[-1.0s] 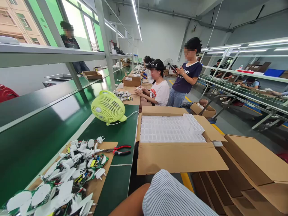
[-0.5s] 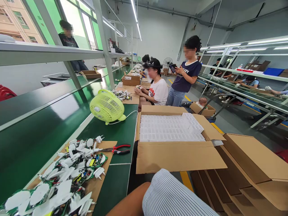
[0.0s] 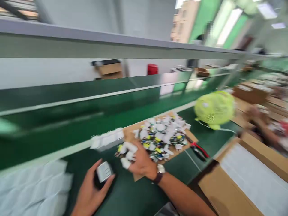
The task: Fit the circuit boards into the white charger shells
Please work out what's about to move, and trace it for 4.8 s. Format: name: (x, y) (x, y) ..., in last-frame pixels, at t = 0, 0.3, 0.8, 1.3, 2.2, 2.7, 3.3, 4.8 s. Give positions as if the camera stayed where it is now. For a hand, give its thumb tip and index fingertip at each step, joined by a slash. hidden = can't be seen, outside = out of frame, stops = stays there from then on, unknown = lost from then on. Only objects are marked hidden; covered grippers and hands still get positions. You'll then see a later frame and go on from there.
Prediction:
circuit board with white plug cap: (124, 151) (113, 176) (110, 179) (111, 178) (113, 181) (105, 178) (102, 171) (104, 171)
right hand: (121, 159)/(119, 152) (121, 179)/(114, 165) (120, 180)/(109, 172) (120, 180)/(109, 172) (115, 189)/(111, 167) (114, 184)/(105, 177) (116, 179)/(103, 179) (116, 179)/(102, 178)

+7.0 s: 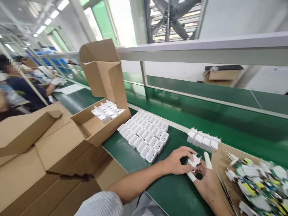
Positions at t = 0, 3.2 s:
flat brown cardboard box: (28, 129) outside
left hand: (196, 170)/(193, 162) outside/(4, 159)

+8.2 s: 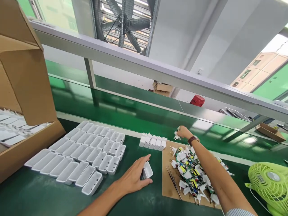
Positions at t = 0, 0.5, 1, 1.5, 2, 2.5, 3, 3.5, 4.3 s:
white charger shell: (148, 170) (141, 160) (142, 161) (143, 162) (144, 161) (147, 174) (146, 168) (145, 163) (147, 164)
circuit board with white plug cap: (172, 159) (155, 171) (154, 163) (158, 161) (157, 162) (157, 166) (158, 170) (157, 164) (155, 164)
left hand: (148, 181)/(150, 156) (142, 165)/(143, 149) (143, 170)/(145, 148) (145, 172)/(143, 150) (146, 173)/(145, 149) (155, 193)/(151, 163) (150, 179)/(147, 160) (147, 169)/(148, 155) (147, 169)/(151, 156)

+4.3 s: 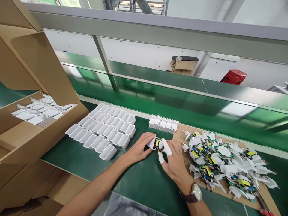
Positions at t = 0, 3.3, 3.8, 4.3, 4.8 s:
circuit board with white plug cap: (158, 145) hidden (153, 139) (152, 137) (156, 135)
left hand: (153, 147)/(157, 136) (153, 150)/(150, 132) (152, 142)/(153, 133) (150, 140)/(153, 135) (155, 149)/(151, 132)
right hand: (164, 152)/(161, 139) (161, 157)/(156, 155) (161, 152)/(156, 144) (158, 149)/(155, 143) (159, 147)/(157, 142)

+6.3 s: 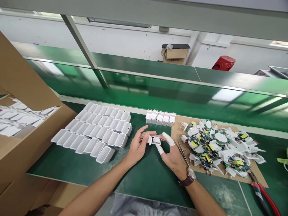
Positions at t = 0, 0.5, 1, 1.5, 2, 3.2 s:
white charger shell: (156, 140) (156, 140) (157, 140) (153, 147) (158, 163) (159, 161)
circuit board with white plug cap: (151, 140) (151, 140) (152, 140) (160, 151) (165, 166) (168, 165)
red-handled pliers: (260, 190) (260, 190) (260, 190) (260, 190) (260, 190) outside
left hand: (148, 135)/(148, 127) (148, 133)/(148, 125) (149, 134)/(149, 126) (156, 151)/(159, 135) (159, 166)/(164, 159) (162, 164)/(168, 154)
right hand: (159, 144)/(162, 134) (160, 145)/(162, 134) (160, 144)/(163, 134) (165, 147)/(157, 138) (164, 174)/(165, 172) outside/(287, 211)

